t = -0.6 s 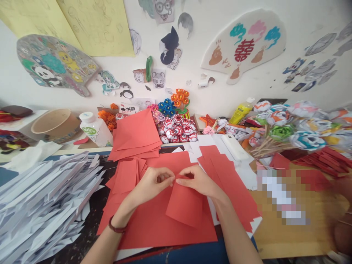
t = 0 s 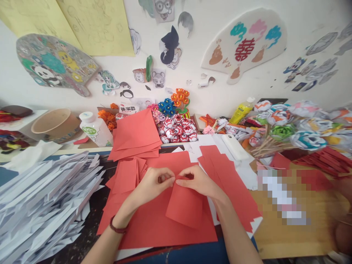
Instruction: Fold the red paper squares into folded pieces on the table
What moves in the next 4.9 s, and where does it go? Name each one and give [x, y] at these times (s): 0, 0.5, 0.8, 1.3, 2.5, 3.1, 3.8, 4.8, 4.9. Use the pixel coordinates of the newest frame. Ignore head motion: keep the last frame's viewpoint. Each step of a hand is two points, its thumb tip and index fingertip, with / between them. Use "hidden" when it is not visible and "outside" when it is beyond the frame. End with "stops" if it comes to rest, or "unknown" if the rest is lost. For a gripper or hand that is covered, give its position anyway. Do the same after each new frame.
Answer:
small red paper sheet: [185, 203] [185, 202] [186, 205] [189, 206] [190, 208] stops

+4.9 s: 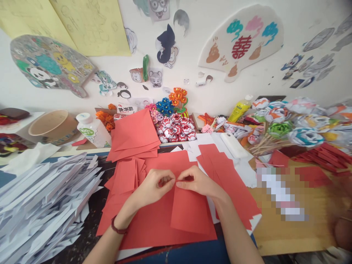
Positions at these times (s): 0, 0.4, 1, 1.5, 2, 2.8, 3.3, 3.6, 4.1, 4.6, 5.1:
small red paper sheet: [190, 208] [190, 208] [190, 205] [181, 188] [164, 169] [162, 163] [166, 165] [164, 171] [159, 173] stops
left hand: [174, 181]/[175, 186] [172, 182]/[174, 188] [163, 166]/[158, 176] [173, 174]/[170, 180] [159, 165]/[161, 164] [147, 174]/[162, 157] [160, 178]/[167, 161] [162, 175]/[160, 159] [155, 170]/[158, 165] [155, 172]/[157, 168] [155, 173]/[156, 169]
right hand: [177, 184]/[182, 191] [177, 185]/[180, 190] [179, 180]/[180, 186] [180, 166]/[179, 168] [172, 165]/[170, 164] [170, 161]/[167, 159] [171, 163]/[170, 160] [170, 165]/[170, 166] [166, 169]/[166, 169] [168, 168]/[168, 168] [168, 169]/[168, 172]

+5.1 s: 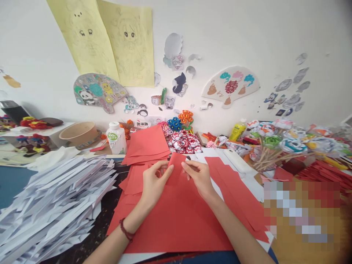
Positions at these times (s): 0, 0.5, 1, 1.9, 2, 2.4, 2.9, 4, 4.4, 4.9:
small red paper sheet: [176, 169] [177, 170] [177, 171] [177, 172] [176, 174] [172, 180] [174, 179] [177, 173] [180, 166] [179, 165]
left hand: [172, 167]/[172, 166] [173, 166]/[173, 165] [172, 166]/[174, 168] [172, 166]/[173, 168] [172, 165]/[172, 167] [168, 162]/[168, 167] [169, 162]/[165, 174] [174, 169]/[165, 178] [175, 170]/[173, 174] [171, 166]/[170, 175]
right hand: [184, 164]/[182, 169] [184, 164]/[182, 169] [184, 163]/[182, 168] [184, 164]/[182, 169] [182, 165]/[181, 171] [179, 169]/[180, 177] [181, 168]/[181, 176] [186, 163]/[184, 168] [190, 160]/[187, 166] [189, 160]/[187, 164]

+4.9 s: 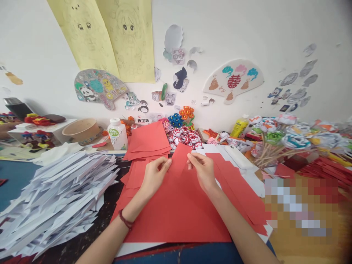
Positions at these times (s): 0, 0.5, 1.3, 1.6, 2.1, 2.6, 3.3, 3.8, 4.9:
small red paper sheet: [179, 161] [178, 176] [192, 161] [178, 165] [183, 185] [176, 174] [176, 172] [172, 169] [175, 161]
left hand: [171, 161]/[170, 170] [174, 167]/[174, 174] [172, 165]/[173, 169] [170, 160]/[169, 165] [176, 167]/[175, 174] [167, 159]/[168, 164] [165, 158]/[165, 162] [166, 158]/[168, 161] [174, 163]/[169, 150]
right hand: [189, 155]/[187, 159] [180, 162]/[180, 166] [202, 149]/[202, 158] [186, 159]/[185, 162] [179, 171]/[180, 177] [185, 170]/[186, 174] [192, 172]/[193, 176] [171, 181]/[170, 157] [175, 172]/[175, 151]

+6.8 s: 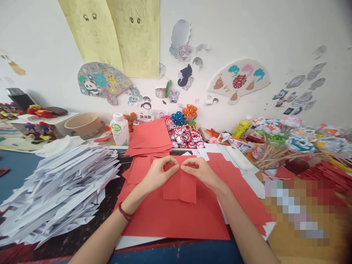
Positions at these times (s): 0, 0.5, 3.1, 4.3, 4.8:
small red paper sheet: [180, 186] [180, 188] [178, 164] [179, 155] [178, 154]
small red paper half-sheet: hidden hidden [187, 164] [187, 157] [188, 156]
left hand: [178, 165]/[179, 168] [179, 167]/[180, 170] [173, 157]/[165, 166] [173, 158]/[169, 165] [170, 156]/[168, 165]
right hand: [182, 167]/[180, 169] [181, 168]/[181, 171] [187, 161]/[183, 160] [187, 161]/[183, 162] [187, 161]/[188, 168]

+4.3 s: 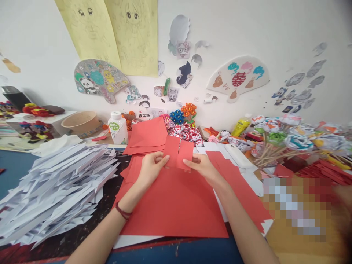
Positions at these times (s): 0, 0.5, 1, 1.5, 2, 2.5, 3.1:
small red paper sheet: [178, 154] [177, 153] [159, 142] [173, 155] [153, 147] [146, 164] [148, 164]
small red paper half-sheet: [185, 155] [186, 155] [195, 148] [181, 158] [156, 149] [150, 164] [152, 165]
left hand: [171, 157]/[168, 163] [169, 155]/[166, 164] [159, 148]/[157, 156] [172, 157]/[170, 156] [151, 144]/[145, 153] [144, 148]/[141, 153] [152, 146]/[151, 149]
right hand: [185, 159]/[181, 161] [186, 160]/[186, 166] [194, 153]/[193, 159] [181, 161]/[182, 172] [182, 162]/[180, 161] [176, 169]/[177, 169] [190, 147]/[188, 145]

